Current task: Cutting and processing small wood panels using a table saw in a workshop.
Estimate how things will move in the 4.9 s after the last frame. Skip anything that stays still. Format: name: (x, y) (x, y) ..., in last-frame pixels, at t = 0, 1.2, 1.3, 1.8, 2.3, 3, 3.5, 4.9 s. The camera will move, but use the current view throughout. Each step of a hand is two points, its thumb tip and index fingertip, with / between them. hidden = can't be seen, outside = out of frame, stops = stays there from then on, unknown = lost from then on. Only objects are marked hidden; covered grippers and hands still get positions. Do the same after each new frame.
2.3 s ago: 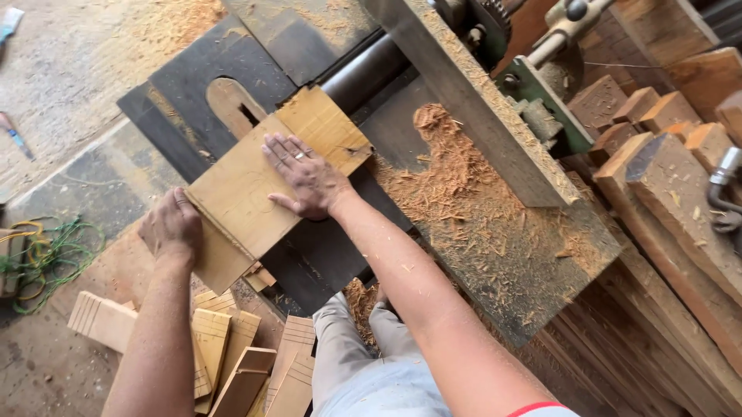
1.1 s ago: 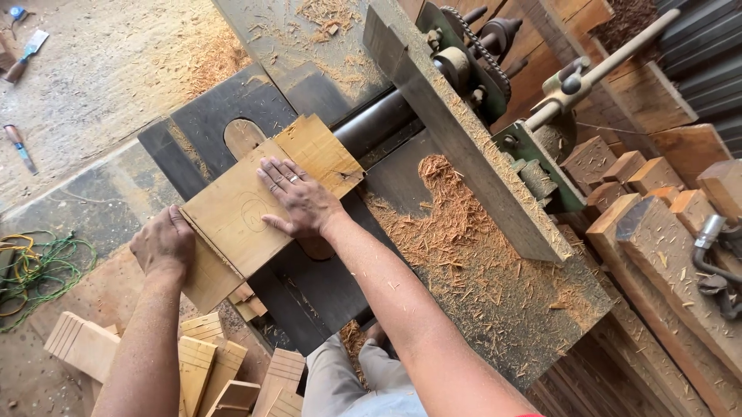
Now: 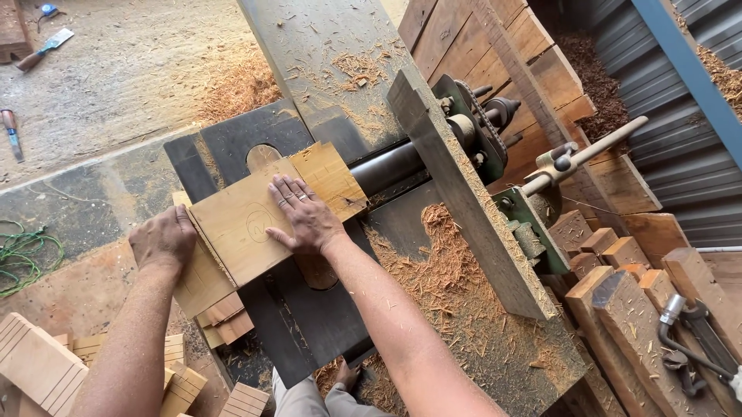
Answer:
light yellow wooden panel with pencil marks: (262, 226) (260, 220) (260, 219) (237, 203) (265, 317) (286, 293) (270, 259) (264, 261)
left hand: (180, 205)/(179, 226) (177, 199)/(177, 221) (177, 198)/(177, 219) (159, 201)/(163, 224) (172, 301)/(176, 327) (214, 266)/(212, 291) (198, 235)/(198, 254) (191, 228)/(186, 258)
right hand: (267, 230)/(274, 182) (266, 224)/(272, 177) (265, 224)/(272, 177) (249, 203)/(244, 155) (267, 321)/(278, 274) (302, 294)/(308, 250) (280, 261)/(287, 215) (268, 276)/(285, 224)

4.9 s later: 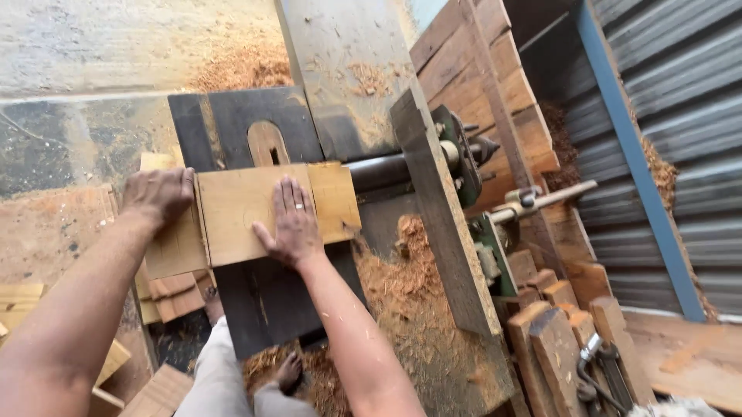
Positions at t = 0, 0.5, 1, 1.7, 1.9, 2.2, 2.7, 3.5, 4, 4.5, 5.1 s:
light yellow wooden panel with pencil marks: (252, 215) (259, 256) (265, 215) (270, 200) (269, 199) (268, 201) (261, 148) (219, 170) (272, 292) (279, 244) (277, 225)
left hand: (187, 169)/(174, 196) (202, 209)/(188, 218) (202, 168)/(187, 200) (201, 150)/(184, 177) (202, 149)/(184, 176) (203, 149)/(184, 179) (181, 121)/(170, 146) (129, 133)/(113, 157) (193, 246)/(186, 266) (207, 199)/(196, 232) (208, 179)/(193, 206)
right hand: (255, 227)/(282, 183) (271, 273)/(297, 223) (289, 219)/(307, 180) (286, 202)/(305, 164) (285, 202)/(306, 164) (284, 203)/(306, 166) (283, 144)/(289, 106) (243, 164)/(254, 128) (293, 289)/(308, 251) (299, 243)/(314, 207) (298, 224)/(314, 188)

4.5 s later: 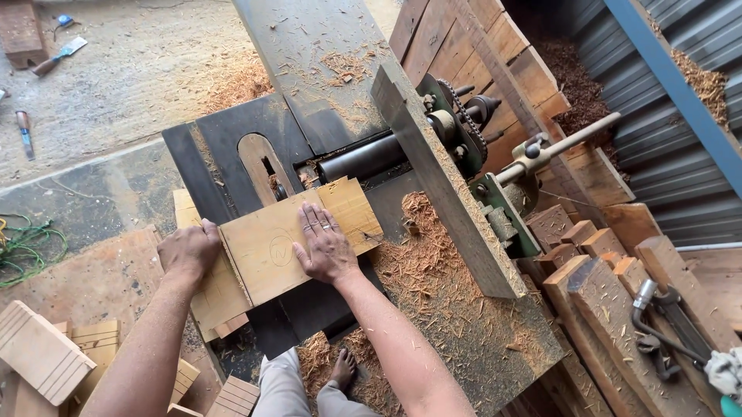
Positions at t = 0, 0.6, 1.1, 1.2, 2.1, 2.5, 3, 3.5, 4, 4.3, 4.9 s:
light yellow wooden panel with pencil marks: (279, 249) (275, 232) (273, 223) (271, 222) (270, 209) (270, 204) (266, 201) (266, 194) (265, 188) (264, 181) (229, 231)
left hand: (207, 220)/(203, 252) (204, 201)/(197, 229) (200, 194)/(194, 227) (200, 193)/(193, 225) (196, 182)/(186, 213) (196, 177)/(184, 205) (192, 172)/(182, 200) (190, 169)/(181, 196) (189, 164)/(178, 189) (185, 160)/(177, 184) (149, 215)/(153, 247)
right hand: (295, 244)/(304, 207) (292, 227)/(301, 190) (290, 217)/(298, 181) (290, 216)/(298, 179) (287, 204)/(297, 169) (286, 200)/(296, 164) (283, 196)/(292, 159) (282, 190)/(289, 153) (281, 185)/(287, 147) (279, 177)/(282, 140) (250, 221)/(252, 184)

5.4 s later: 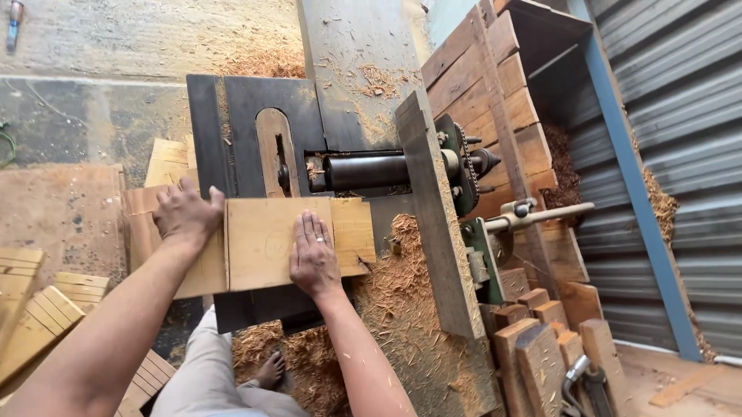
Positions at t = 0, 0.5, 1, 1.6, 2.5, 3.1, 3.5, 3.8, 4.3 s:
light yellow wooden panel with pencil marks: (269, 244) (277, 224) (279, 211) (282, 204) (284, 190) (287, 180) (292, 174) stops
left hand: (211, 190)/(187, 189) (219, 173)/(191, 182) (215, 163)/(195, 178) (215, 157)/(190, 165) (221, 141)/(194, 152) (218, 132)/(195, 148) (220, 127)/(194, 144) (222, 125)/(196, 137) (221, 123)/(195, 132)
right hand: (296, 245)/(302, 216) (278, 224)/(306, 188) (275, 225)/(306, 178) (276, 215)/(308, 170) (279, 197)/(310, 157) (293, 176)/(313, 147) (297, 173)/(315, 145) (299, 172)/(317, 142) (297, 169)/(316, 138)

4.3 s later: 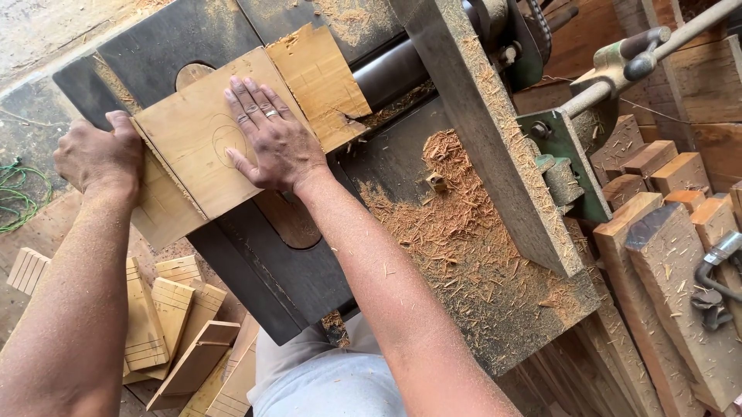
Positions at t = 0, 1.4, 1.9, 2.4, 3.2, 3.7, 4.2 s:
light yellow wooden panel with pencil marks: (239, 133) (213, 100) (188, 131) (236, 299) (288, 254) (278, 218) (274, 208)
left hand: (113, 114)/(96, 140) (77, 85)/(71, 111) (126, 196)/(128, 209) (222, 320)/(203, 321) (215, 225)/(209, 237) (195, 190)/(201, 221) (191, 178)/(195, 208)
right hand: (229, 150)/(231, 88) (205, 114)/(200, 45) (156, 171)/(175, 103) (295, 331)/(265, 282) (325, 259)/(311, 223) (285, 232)/(290, 174) (279, 219)/(285, 160)

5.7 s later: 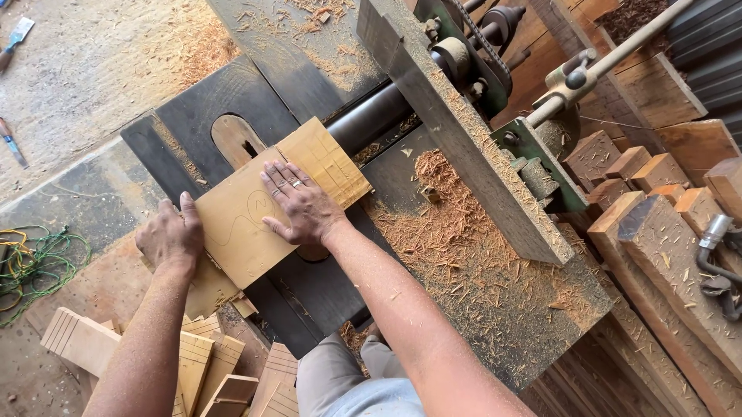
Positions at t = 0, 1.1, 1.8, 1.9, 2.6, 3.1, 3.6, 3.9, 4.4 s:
light yellow wooden panel with pencil marks: (262, 214) (243, 197) (236, 191) (235, 191) (229, 187) (227, 183) (224, 176) (208, 169) (265, 300)
left hand: (186, 195)/(173, 213) (166, 176)/(162, 205) (161, 165)/(156, 196) (161, 164)/(156, 196) (159, 158)/(155, 194) (158, 154)/(153, 188) (154, 152)/(152, 188) (132, 158)/(137, 195) (205, 279)/(169, 272)
right hand: (264, 219)/(267, 172) (248, 198)/(246, 150) (242, 189)/(241, 141) (242, 189)/(241, 141) (240, 184)/(234, 136) (239, 180)/(232, 132) (238, 174)/(227, 127) (223, 165)/(202, 117) (267, 303)/(265, 256)

